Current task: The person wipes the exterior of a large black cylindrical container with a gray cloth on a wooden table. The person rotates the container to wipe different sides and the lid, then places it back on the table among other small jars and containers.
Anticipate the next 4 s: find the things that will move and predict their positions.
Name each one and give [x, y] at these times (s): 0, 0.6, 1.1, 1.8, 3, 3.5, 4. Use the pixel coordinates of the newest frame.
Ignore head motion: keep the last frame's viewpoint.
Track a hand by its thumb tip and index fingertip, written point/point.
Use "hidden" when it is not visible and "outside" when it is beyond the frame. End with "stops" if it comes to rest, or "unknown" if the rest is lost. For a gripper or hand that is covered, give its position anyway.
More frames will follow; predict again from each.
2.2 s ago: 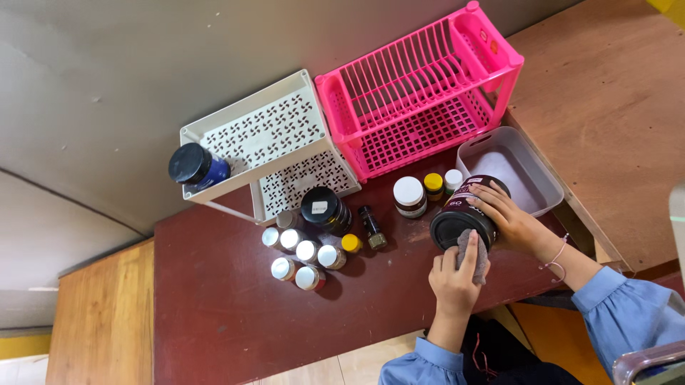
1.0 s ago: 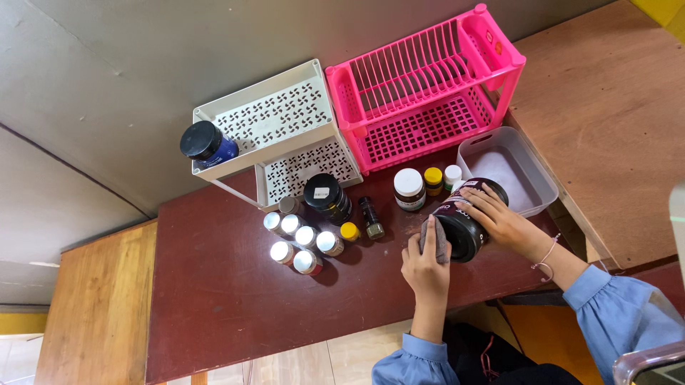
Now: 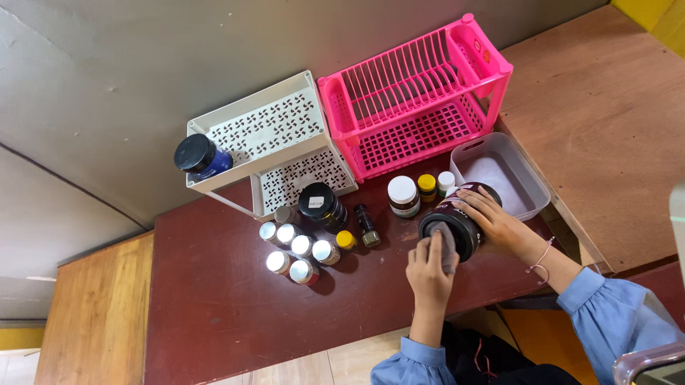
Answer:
large black creatine container: [459, 220] [462, 221] [467, 217] [466, 216] [465, 208] [466, 213] [458, 225]
gray cloth: [444, 244] [441, 239] [430, 236] [444, 225] [456, 240] [437, 235] [435, 234]
left hand: [454, 253]/[437, 231] [451, 247]/[435, 223] [439, 246]/[428, 219] [441, 239]/[445, 206] [461, 253]/[465, 223] [438, 250]/[439, 215] [435, 244]/[435, 215]
right hand: [468, 251]/[457, 201] [467, 250]/[458, 200] [471, 243]/[468, 193] [474, 242]/[463, 191] [477, 239]/[467, 188] [467, 241]/[474, 186] [466, 253]/[461, 196]

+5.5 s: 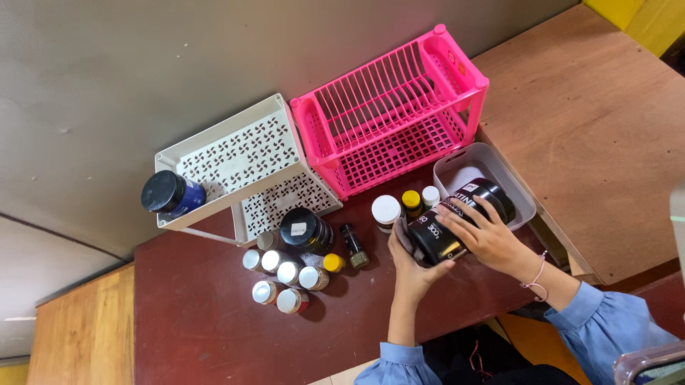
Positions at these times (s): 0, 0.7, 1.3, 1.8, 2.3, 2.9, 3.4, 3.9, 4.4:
large black creatine container: [455, 222] [430, 248] [437, 250] [438, 248] [434, 248] stops
gray cloth: [405, 236] [387, 266] [420, 251] [422, 241] [428, 253] [428, 256] [413, 240] stops
left hand: [450, 261]/[395, 222] [409, 271]/[384, 247] [445, 267]/[427, 241] [441, 254]/[429, 229] [446, 266]/[430, 241] [451, 272]/[431, 245] [435, 250]/[415, 226] [433, 250]/[416, 224] [436, 258]/[414, 231]
right hand: [461, 235]/[439, 215] [450, 246]/[451, 207] [452, 283]/[437, 222] [442, 279]/[440, 222] [450, 271]/[439, 224] [451, 260]/[440, 224] [444, 277]/[443, 225] [437, 275]/[441, 222] [446, 278]/[439, 224]

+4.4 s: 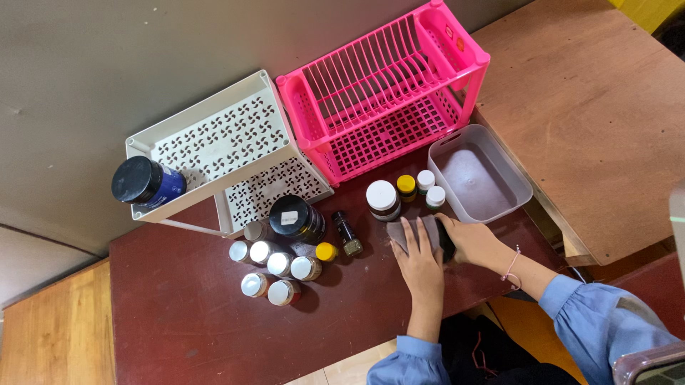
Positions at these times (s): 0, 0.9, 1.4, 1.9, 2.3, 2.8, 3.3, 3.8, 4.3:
gray cloth: [413, 233] [420, 233] [411, 221] [421, 242] [419, 239] [415, 221] [419, 237] [414, 220] [429, 255]
left hand: [438, 249]/[417, 221] [443, 240]/[424, 216] [430, 229]/[410, 207] [442, 255]/[427, 230] [444, 253]/[425, 227] [436, 233]/[417, 206] [441, 247]/[422, 224] [432, 229]/[423, 203] [443, 276]/[438, 243]
right hand: [448, 269]/[441, 213] [455, 244]/[438, 212] [446, 273]/[440, 212] [457, 267]/[441, 219] [460, 261]/[441, 216] [450, 270]/[445, 211] [454, 260]/[438, 213] [447, 270]/[441, 215] [457, 272]/[439, 221]

